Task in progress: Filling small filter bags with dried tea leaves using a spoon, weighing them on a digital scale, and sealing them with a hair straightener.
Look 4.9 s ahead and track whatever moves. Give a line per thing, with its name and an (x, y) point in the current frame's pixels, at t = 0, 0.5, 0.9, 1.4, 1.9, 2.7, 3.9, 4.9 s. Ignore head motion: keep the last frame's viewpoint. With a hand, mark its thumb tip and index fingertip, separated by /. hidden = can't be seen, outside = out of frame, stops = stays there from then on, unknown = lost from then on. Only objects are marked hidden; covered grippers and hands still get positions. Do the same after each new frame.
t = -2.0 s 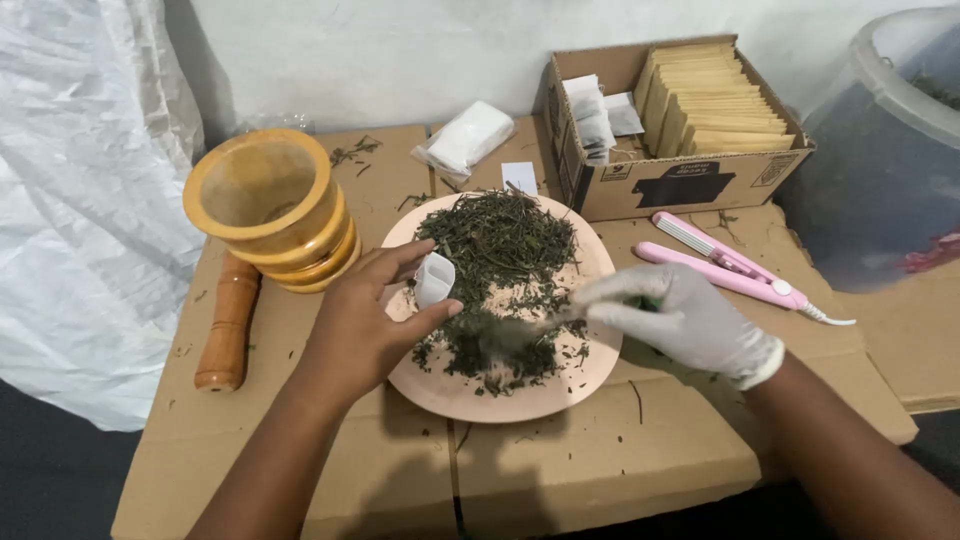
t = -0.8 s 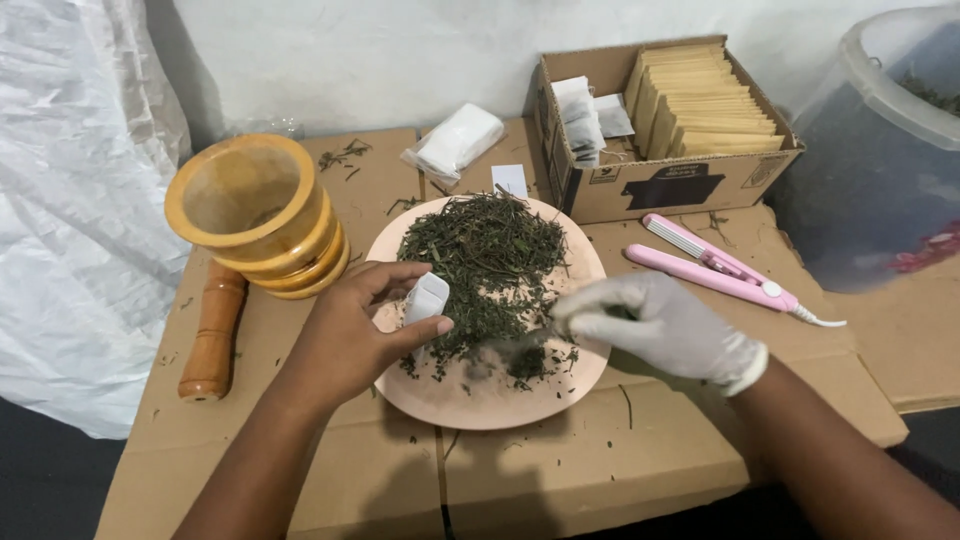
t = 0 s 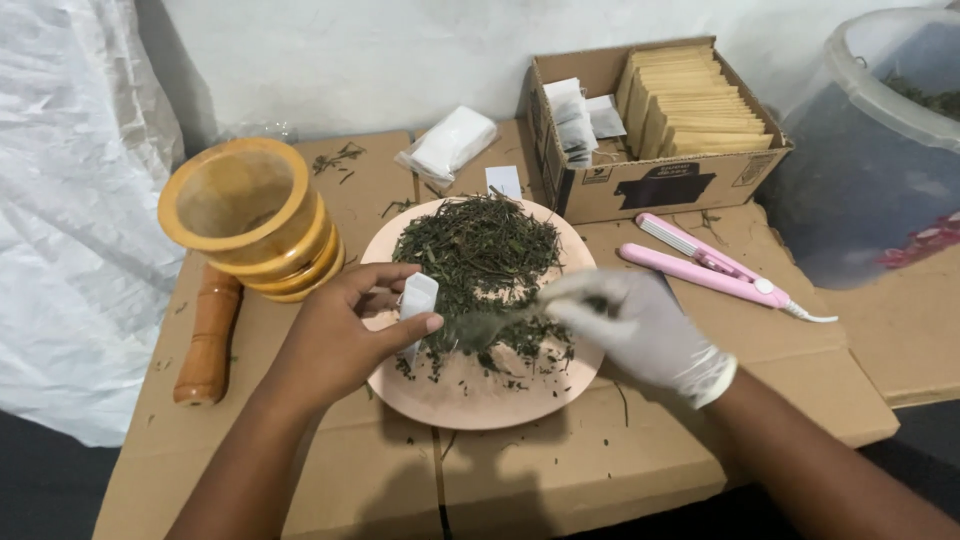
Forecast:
white filter tea bag: (417, 301) (437, 317) (454, 322) (439, 295) (432, 301) (453, 318) (439, 305) (444, 313)
clear plastic spoon: (522, 314) (556, 281) (543, 295) (550, 279) (547, 278) (537, 298) (554, 272) (541, 286)
left hand: (434, 324)/(415, 271) (460, 337)/(439, 291) (471, 333)/(454, 289) (461, 328)/(436, 255) (456, 329)/(436, 266) (470, 341)/(459, 286) (464, 328)/(448, 264) (473, 341)/(459, 256)
right hand: (541, 310)/(535, 295) (579, 278)/(578, 266) (551, 295)/(545, 279) (577, 269)/(571, 257) (580, 268)/(574, 256) (555, 301)/(547, 289) (591, 268)/(583, 254) (559, 290)/(547, 275)

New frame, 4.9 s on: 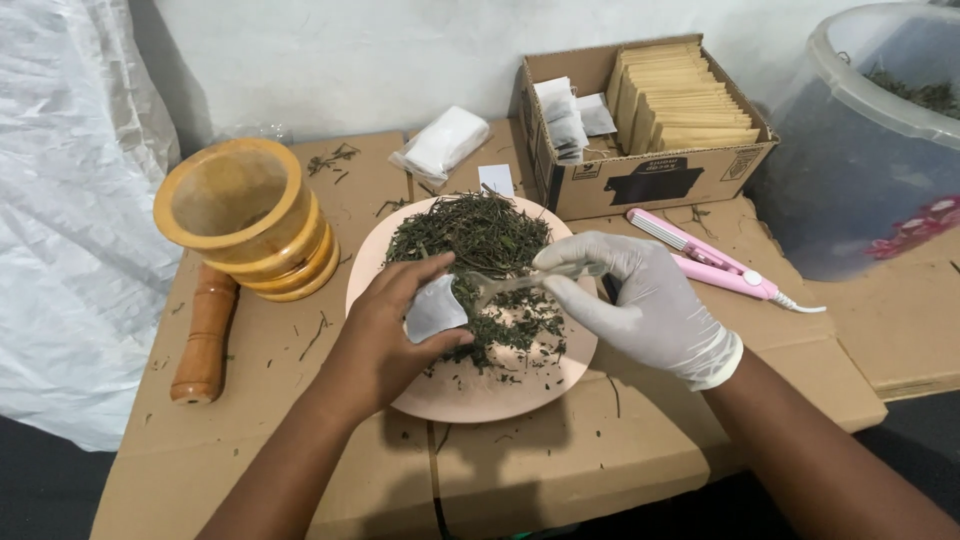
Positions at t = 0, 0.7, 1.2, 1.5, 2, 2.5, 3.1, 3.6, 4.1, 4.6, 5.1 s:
white filter tea bag: (435, 310) (444, 313) (449, 297) (453, 295) (440, 278) (441, 280) (430, 276) (435, 278) (445, 293) (461, 305) (470, 315)
clear plastic spoon: (528, 280) (521, 283) (512, 277) (512, 284) (500, 277) (507, 274) (548, 252) (523, 262) (516, 283) (522, 285) (530, 285)
left hand: (464, 338)/(449, 254) (470, 330)/(463, 261) (464, 322)/(445, 253) (454, 317)/(448, 257) (458, 302)/(423, 232) (418, 277)/(419, 241) (401, 268)/(395, 231) (407, 273)/(400, 232) (423, 283)/(419, 236) (495, 339)/(465, 250) (489, 345)/(477, 271)
right hand: (546, 284)/(534, 270) (528, 282)/(511, 259) (531, 284)/(515, 269) (530, 293)/(514, 279) (546, 297)/(517, 279) (546, 293)/(524, 274) (570, 257)/(558, 243) (569, 275)/(555, 257) (559, 297)/(537, 282) (556, 287)/(538, 270) (559, 277)/(548, 261)

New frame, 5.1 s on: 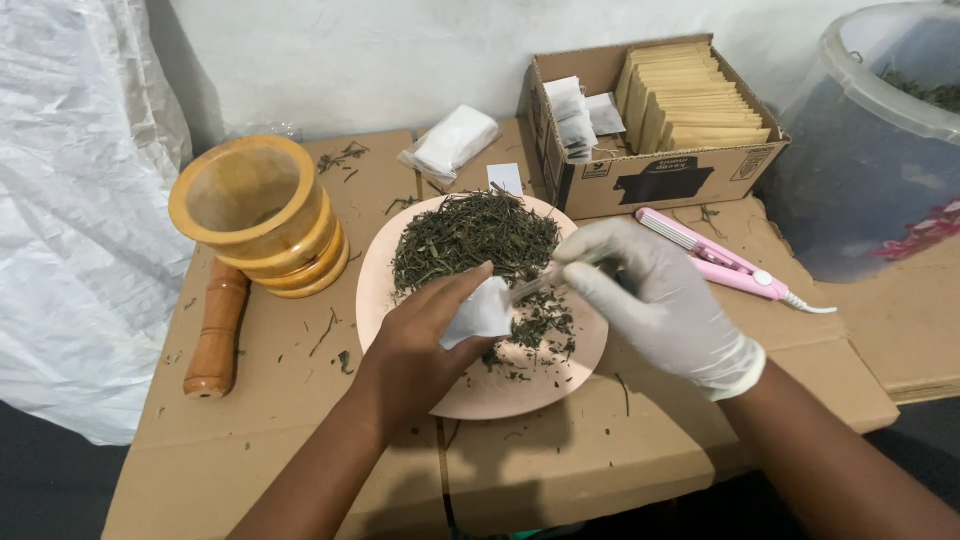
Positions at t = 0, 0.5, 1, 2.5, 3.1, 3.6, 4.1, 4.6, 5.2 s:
white filter tea bag: (478, 312) (466, 278) (467, 288) (429, 280) (439, 303) (457, 306) (429, 292) (438, 308) (420, 308)
clear plastic spoon: (540, 282) (541, 261) (536, 274) (545, 281) (584, 263) (545, 284) (544, 273) (552, 266) (552, 270)
left hand: (498, 341)/(486, 268) (480, 312)/(427, 223) (480, 319)/(458, 257) (454, 298)/(425, 248) (461, 325)/(443, 285) (481, 316)/(460, 286) (470, 309)/(450, 267) (471, 310)/(464, 289) (443, 358)/(426, 271)
right hand: (569, 273)/(558, 258) (578, 258)/(568, 239) (565, 279)/(552, 258) (570, 276)/(559, 263) (601, 257)/(595, 243) (553, 278)/(545, 273) (570, 263)/(561, 253) (584, 251)/(576, 238) (569, 267)/(560, 254)

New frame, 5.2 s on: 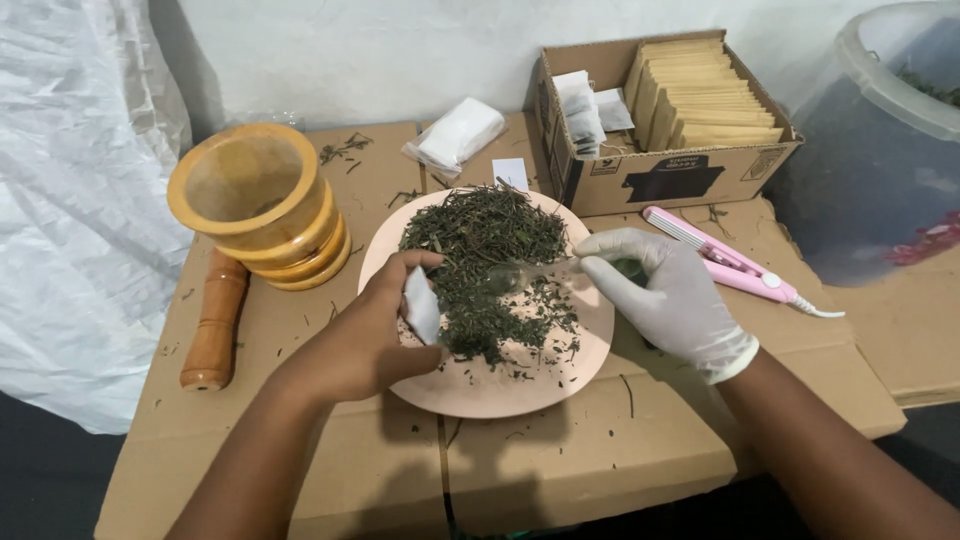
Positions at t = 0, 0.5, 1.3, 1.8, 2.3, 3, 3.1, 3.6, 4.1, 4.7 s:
white filter tea bag: (422, 306) (466, 325) (456, 310) (444, 296) (416, 272) (423, 277) (420, 276) (429, 284) (466, 304) (449, 289)
clear plastic spoon: (557, 268) (550, 274) (572, 268) (580, 262) (516, 335) (524, 305) (531, 327) (552, 290) (563, 272) (552, 273)
left hand: (445, 357)/(428, 268) (436, 326)/(446, 275) (474, 342)/(463, 264) (461, 325)/(450, 252) (436, 300)/(409, 230) (444, 302)/(420, 237) (441, 300)/(412, 233) (448, 307)/(426, 246) (483, 315)/(465, 271) (469, 308)/(446, 254)
right hand: (573, 267)/(565, 252) (573, 272)/(565, 257) (597, 262)/(586, 245) (611, 252)/(597, 237) (542, 333)/(524, 319) (557, 306)/(540, 291) (542, 329)/(529, 313) (581, 283)/(565, 272) (587, 265)/(578, 254) (573, 263)/(565, 253)

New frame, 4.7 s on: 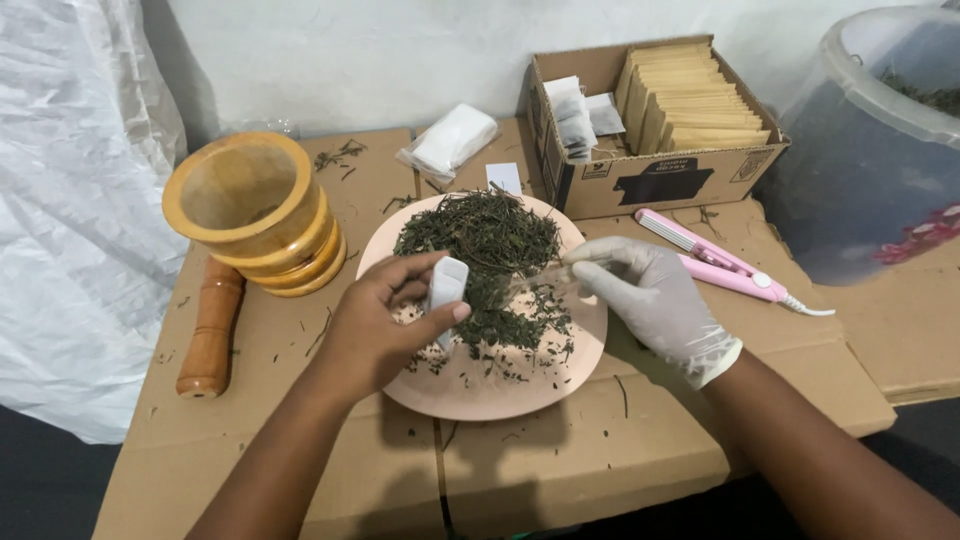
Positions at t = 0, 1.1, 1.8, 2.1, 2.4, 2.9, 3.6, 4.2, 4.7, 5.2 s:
white filter tea bag: (446, 293) (438, 286) (440, 287) (442, 289) (446, 295) (453, 308) (462, 322) (465, 313) (467, 299) (473, 302)
clear plastic spoon: (547, 276) (551, 267) (548, 266) (552, 262) (557, 257) (555, 267) (546, 283) (532, 305) (538, 278) (547, 270)
left hand: (466, 311)/(443, 257) (455, 317)/(434, 253) (456, 319)/(436, 256) (458, 321)/(438, 257) (463, 325)/(446, 261) (472, 332)/(463, 268) (451, 299)/(459, 276) (452, 293)/(464, 297) (439, 277)/(453, 281) (438, 285)/(448, 285)
right hand: (568, 265)/(561, 256) (567, 258)/(563, 244) (572, 257)/(568, 244) (584, 251)/(578, 236) (599, 246)/(589, 228) (587, 259)/(577, 241) (576, 276)/(567, 262) (540, 313)/(525, 296) (570, 282)/(557, 265) (588, 266)/(576, 247)

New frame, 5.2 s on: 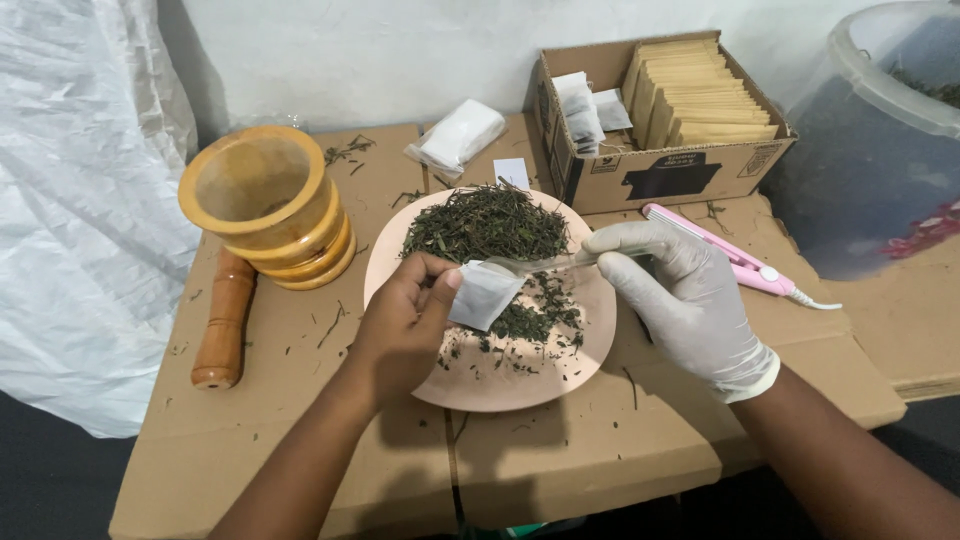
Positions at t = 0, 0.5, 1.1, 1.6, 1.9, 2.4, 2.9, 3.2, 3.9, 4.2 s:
white filter tea bag: (483, 295) (466, 282) (454, 274) (479, 289) (482, 292) (486, 294) (482, 276) (451, 250) (499, 257) (511, 285)
clear plastic spoon: (558, 262) (563, 249) (582, 238) (577, 264) (565, 269) (569, 270) (577, 251) (555, 234) (520, 313) (520, 313)
left hand: (449, 278)/(458, 279) (464, 303)/(462, 237) (467, 287)/(443, 241) (478, 307)/(468, 246) (476, 317)/(469, 249) (452, 290)/(464, 240) (452, 295)/(461, 249) (443, 275)/(424, 235) (482, 284)/(470, 253) (504, 291)/(507, 287)
right hand: (599, 259)/(587, 240) (602, 245)/(590, 222) (626, 235)/(617, 218) (612, 264)/(603, 243) (603, 269)/(589, 250) (600, 266)/(587, 250) (613, 238)/(596, 220) (576, 253)/(572, 227) (525, 283)/(516, 253) (521, 281)/(512, 275)

